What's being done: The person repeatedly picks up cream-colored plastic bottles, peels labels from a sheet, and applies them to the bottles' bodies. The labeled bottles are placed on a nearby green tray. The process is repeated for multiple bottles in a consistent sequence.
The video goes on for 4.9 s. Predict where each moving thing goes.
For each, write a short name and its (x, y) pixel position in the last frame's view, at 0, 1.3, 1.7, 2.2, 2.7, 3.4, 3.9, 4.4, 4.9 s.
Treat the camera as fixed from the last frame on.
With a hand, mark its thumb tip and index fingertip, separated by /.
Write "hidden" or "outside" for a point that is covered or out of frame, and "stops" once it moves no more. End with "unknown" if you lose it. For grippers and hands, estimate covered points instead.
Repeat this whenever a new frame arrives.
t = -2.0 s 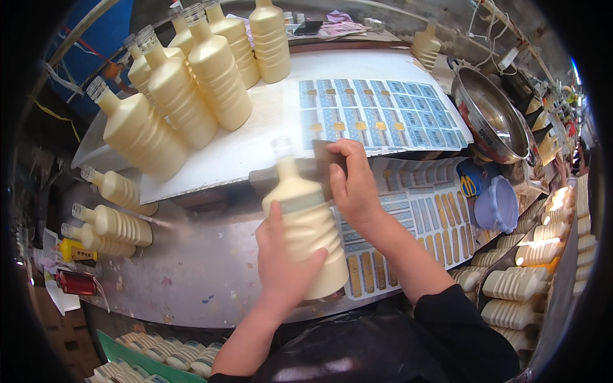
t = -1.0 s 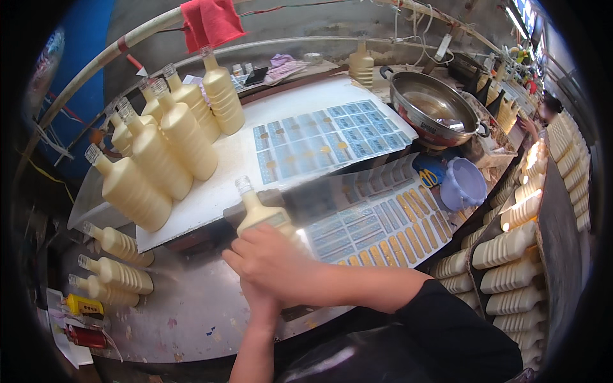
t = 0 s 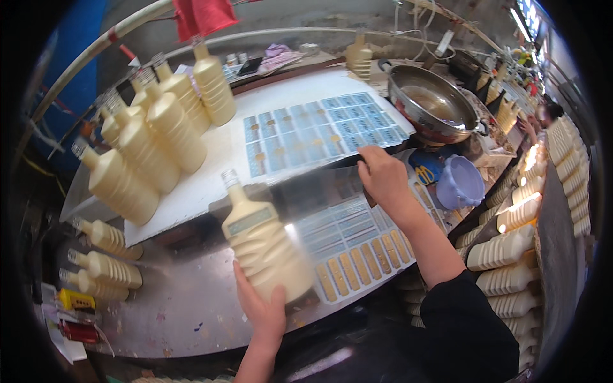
flat brown scraper: (370, 196) hidden (329, 302) (326, 305) (328, 308) (332, 307) (331, 306) (335, 299) (332, 305)
left hand: (279, 288)/(236, 261) (274, 277)/(241, 260) (283, 285)/(242, 262) (275, 287)/(239, 264) unknown
right hand: (362, 164)/(361, 150) (314, 286)/(305, 283) (294, 278)/(302, 245) (290, 281)/(301, 245) (293, 282)/(295, 250) (296, 284)/(297, 244) (297, 280)/(296, 247) (304, 272)/(295, 251) (295, 283)/(302, 246)

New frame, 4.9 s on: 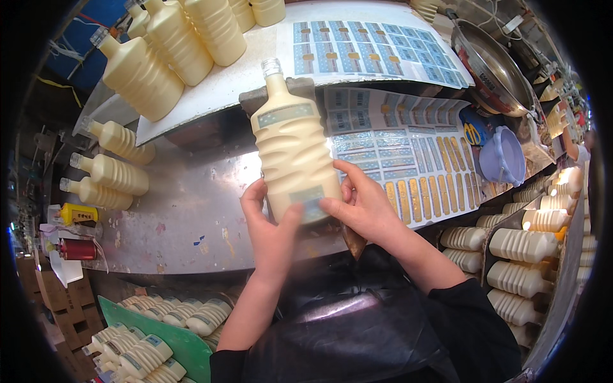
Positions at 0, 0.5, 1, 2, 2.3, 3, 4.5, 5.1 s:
flat brown scraper: (354, 240) (354, 241) (363, 245) (355, 241) (351, 239) (338, 179) hidden (337, 203)
left hand: (298, 204)/(263, 181) (299, 206)/(263, 180) (310, 223)/(265, 185) (300, 208)/(264, 180) (309, 209)/(263, 181) (312, 212)/(261, 178) (267, 189)/(267, 177) (303, 196)/(262, 172)
right hand: (320, 205)/(335, 165) (320, 204)/(335, 165) (342, 199)/(329, 181) (324, 202)/(335, 168) (320, 198)/(335, 169) (336, 182)/(333, 161) (309, 252)/(299, 241) (343, 193)/(353, 177)

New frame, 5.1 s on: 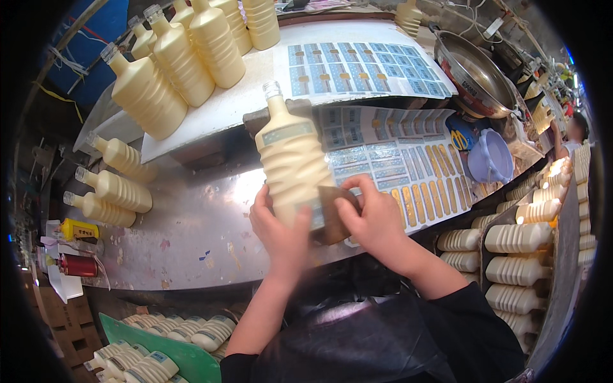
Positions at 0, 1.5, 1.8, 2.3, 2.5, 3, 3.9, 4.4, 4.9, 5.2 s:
cream ribbed bottle: (294, 165) (299, 177) (297, 178) (295, 152) (291, 171) (293, 176) (295, 165) (292, 169) stops
flat brown scraper: (335, 213) (330, 143) (327, 122) (267, 154) (289, 148) (334, 137) (354, 202) (362, 223) (370, 249) (375, 266)
gold strip label: (363, 219) (363, 219) (363, 219) (363, 219) (363, 219) (363, 219) (363, 219) (363, 219) (369, 227) (347, 218)
left hand: (303, 209)/(264, 188) (267, 141)/(258, 136) (260, 143)/(260, 140) (250, 149)/(261, 145) (254, 163)/(252, 146) (278, 203)/(260, 172) (307, 222)/(285, 198) (310, 233)/(293, 207) (351, 256)/(349, 240) (355, 224)/(345, 213)
right hand: (341, 203)/(348, 188) (329, 129)/(333, 122) (331, 132)/(331, 118) (266, 188)/(260, 173) (270, 161)/(259, 147) (337, 127)/(340, 117) (332, 162)/(317, 160) (375, 247)/(375, 230) (373, 248)/(369, 241) (357, 224)/(347, 213)

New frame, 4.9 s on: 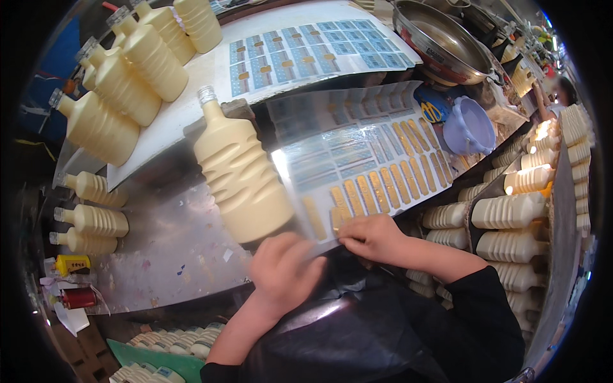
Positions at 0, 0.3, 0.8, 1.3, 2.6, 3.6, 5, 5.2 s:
flat brown scraper: (332, 249) (338, 268) (312, 212) (284, 176) (288, 174) stops
gold strip label: (336, 221) (298, 221) (240, 172) (231, 146) (233, 152) stops
left hand: (317, 256)/(309, 242) (312, 225)/(296, 216) (226, 180)/(231, 175) (213, 154)/(203, 151) (223, 152)/(208, 147) stops
right hand: (345, 241)/(341, 234) (312, 226)/(300, 214) (264, 178)/(263, 181) (248, 136)/(256, 140) (258, 132)/(262, 129) (245, 138)/(246, 132) (251, 135)/(246, 131) (251, 138)/(247, 132)

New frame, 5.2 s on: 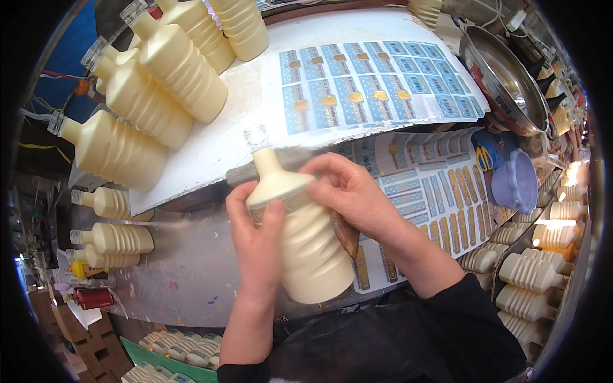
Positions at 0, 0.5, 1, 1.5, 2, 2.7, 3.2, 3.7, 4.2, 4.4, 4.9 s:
flat brown scraper: (347, 234) (345, 234) (344, 231) (348, 236) (348, 236) (357, 235) (360, 234) (353, 255) (345, 237) stops
gold strip label: (287, 201) (287, 201) (289, 198) (288, 199) (290, 198) (297, 192) (302, 193) (285, 203) (281, 204) (286, 203) (288, 204)
left hand: (275, 202)/(257, 186) (276, 201)/(258, 185) (269, 198)/(259, 183) (250, 199)/(261, 187) (250, 199)/(263, 189) (301, 227)/(260, 187) (305, 227)/(257, 190) (275, 235)/(254, 190) (240, 207)/(252, 190) (246, 201)/(259, 191) (251, 201)/(260, 193)
right hand: (308, 187)/(302, 175) (306, 185)/(302, 177) (312, 179)/(304, 174) (309, 190)/(308, 172) (310, 191)/(308, 173) (317, 200)/(320, 168) (324, 201)/(322, 168) (328, 205)/(310, 175) (307, 184)/(297, 179) stops

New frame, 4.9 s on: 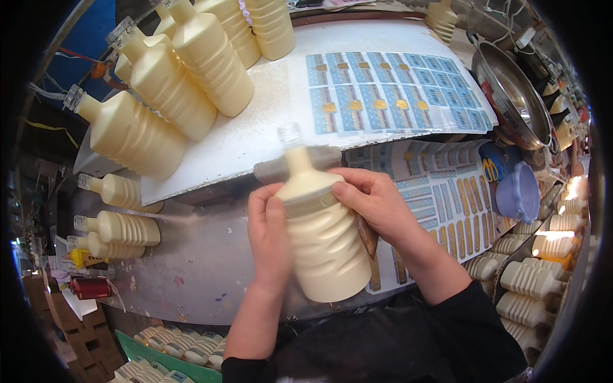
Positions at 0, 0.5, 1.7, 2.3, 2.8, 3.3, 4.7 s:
flat brown scraper: (367, 236) (367, 234) (343, 151) (315, 164) (280, 163) (301, 164) (346, 156)
left hand: (274, 197)/(282, 189) (285, 198)/(285, 186) (269, 198)/(282, 184) (270, 201)/(293, 183) (271, 200)/(290, 181) (295, 201)/(296, 186) (328, 249)/(280, 205)
right hand: (332, 186)/(320, 179) (333, 187)/(321, 179) (352, 149)/(353, 122) (325, 168)/(314, 131) (296, 182)/(286, 145) (317, 174)/(306, 138) (355, 160)/(352, 128)

